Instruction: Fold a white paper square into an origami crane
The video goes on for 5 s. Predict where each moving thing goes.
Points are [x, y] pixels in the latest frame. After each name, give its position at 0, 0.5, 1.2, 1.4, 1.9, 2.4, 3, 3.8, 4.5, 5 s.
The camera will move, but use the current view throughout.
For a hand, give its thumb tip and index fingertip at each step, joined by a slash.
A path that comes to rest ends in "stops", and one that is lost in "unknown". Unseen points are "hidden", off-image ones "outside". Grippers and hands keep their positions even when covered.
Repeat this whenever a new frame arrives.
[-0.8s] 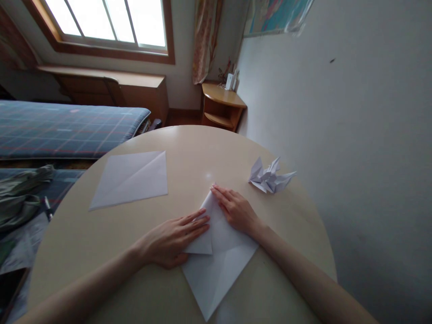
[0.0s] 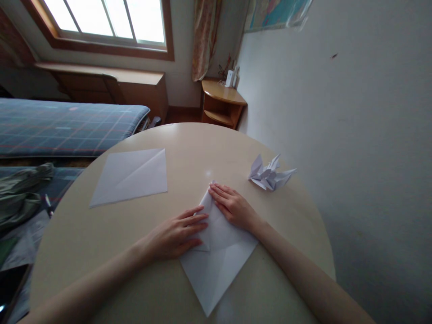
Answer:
left hand: [199, 242]/[209, 228] [200, 244]/[212, 224] [200, 247]/[214, 229] [205, 237]/[211, 231] [210, 226]/[209, 226] [209, 227]/[216, 214] stops
right hand: [217, 203]/[207, 191] [218, 203]/[207, 192] [218, 204]/[208, 194] [218, 205]/[208, 194] [218, 204]/[208, 193] [221, 186]/[211, 184] [214, 183]/[212, 181] [212, 176]/[212, 177] [218, 199]/[207, 188] [219, 192]/[207, 186]

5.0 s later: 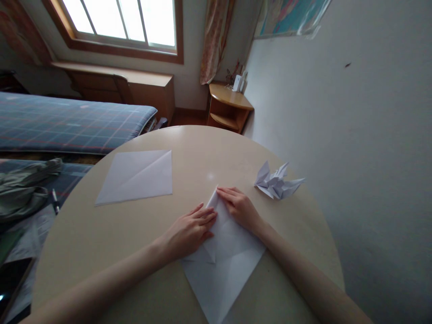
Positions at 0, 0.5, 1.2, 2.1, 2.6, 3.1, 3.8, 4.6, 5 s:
right hand: [224, 197]/[212, 190] [219, 188]/[217, 186] [220, 188]/[216, 185] [227, 183]/[220, 180] [219, 204]/[212, 193] [219, 204]/[211, 192] [219, 204]/[211, 191] [217, 205]/[210, 192] [216, 202]/[210, 190]

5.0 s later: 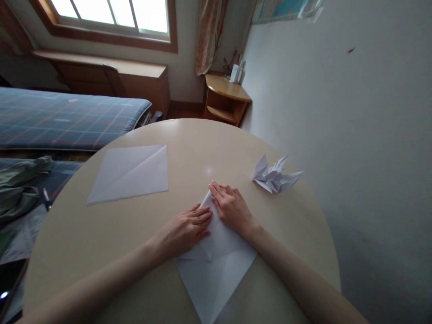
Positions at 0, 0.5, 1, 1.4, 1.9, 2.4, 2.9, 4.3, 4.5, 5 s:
left hand: [210, 232]/[215, 221] [210, 232]/[216, 220] [210, 233]/[215, 220] [210, 233]/[215, 222] [210, 233]/[215, 221] [207, 238]/[214, 225] [208, 242]/[215, 228] [206, 242]/[214, 226] [206, 241]/[213, 225] [208, 244]/[214, 224]
right hand: [214, 198]/[208, 185] [214, 198]/[209, 185] [218, 195]/[211, 183] [221, 193]/[217, 179] [216, 199]/[207, 190] [215, 200]/[208, 190] [215, 203]/[210, 189] [210, 208]/[205, 195] [210, 209]/[205, 198] [209, 218]/[202, 197]

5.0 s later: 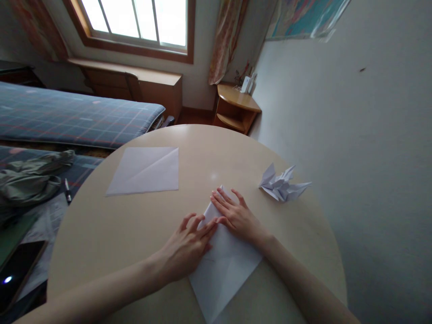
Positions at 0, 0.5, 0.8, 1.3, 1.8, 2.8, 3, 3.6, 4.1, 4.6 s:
partly folded white paper square: [221, 253] [223, 252] [224, 253] [224, 252] [222, 251] [193, 231] [189, 219] [198, 212] stops
left hand: [212, 244]/[219, 225] [211, 248]/[213, 239] [209, 253]/[211, 243] [210, 253]/[211, 243] [211, 252]/[212, 242] [202, 228]/[202, 215] [200, 219]/[203, 209] [202, 215]/[210, 206] stops
right hand: [214, 219]/[209, 199] [216, 219]/[206, 206] [216, 222]/[206, 208] [217, 223]/[206, 207] [222, 205]/[214, 185] [227, 225]/[223, 219] [225, 233]/[222, 228] [222, 227]/[233, 232] [224, 217]/[235, 224] [224, 218]/[233, 224]

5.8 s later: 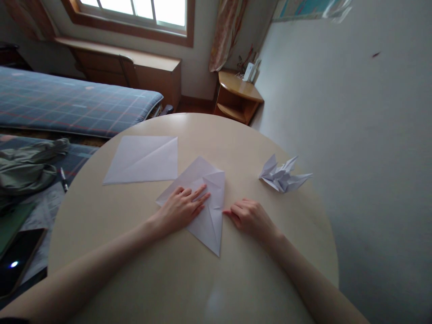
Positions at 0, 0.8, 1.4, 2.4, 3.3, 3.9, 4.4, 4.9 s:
partly folded white paper square: [198, 202] [199, 200] [202, 198] [199, 191] [202, 205] [213, 232] stops
left hand: [204, 206]/[210, 196] [203, 203]/[208, 182] [204, 207]/[206, 189] [210, 226]/[213, 225] [200, 213]/[199, 211] [215, 234]/[215, 223] [209, 227]/[212, 213] [209, 226]/[217, 222]
right hand: [224, 211]/[234, 218] [228, 222]/[239, 230] [234, 208]/[224, 207] [234, 208]/[224, 208] [226, 205]/[237, 186] [230, 203]/[231, 181] stops

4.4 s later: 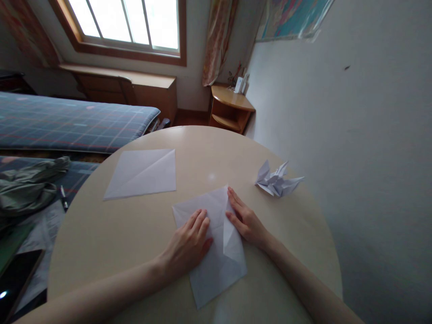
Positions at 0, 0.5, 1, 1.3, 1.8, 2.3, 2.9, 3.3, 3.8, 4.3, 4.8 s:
left hand: [209, 236]/[211, 222] [209, 236]/[217, 231] [221, 256]/[226, 237] [222, 259]/[225, 237] [220, 259]/[223, 238] [221, 264]/[225, 238] stops

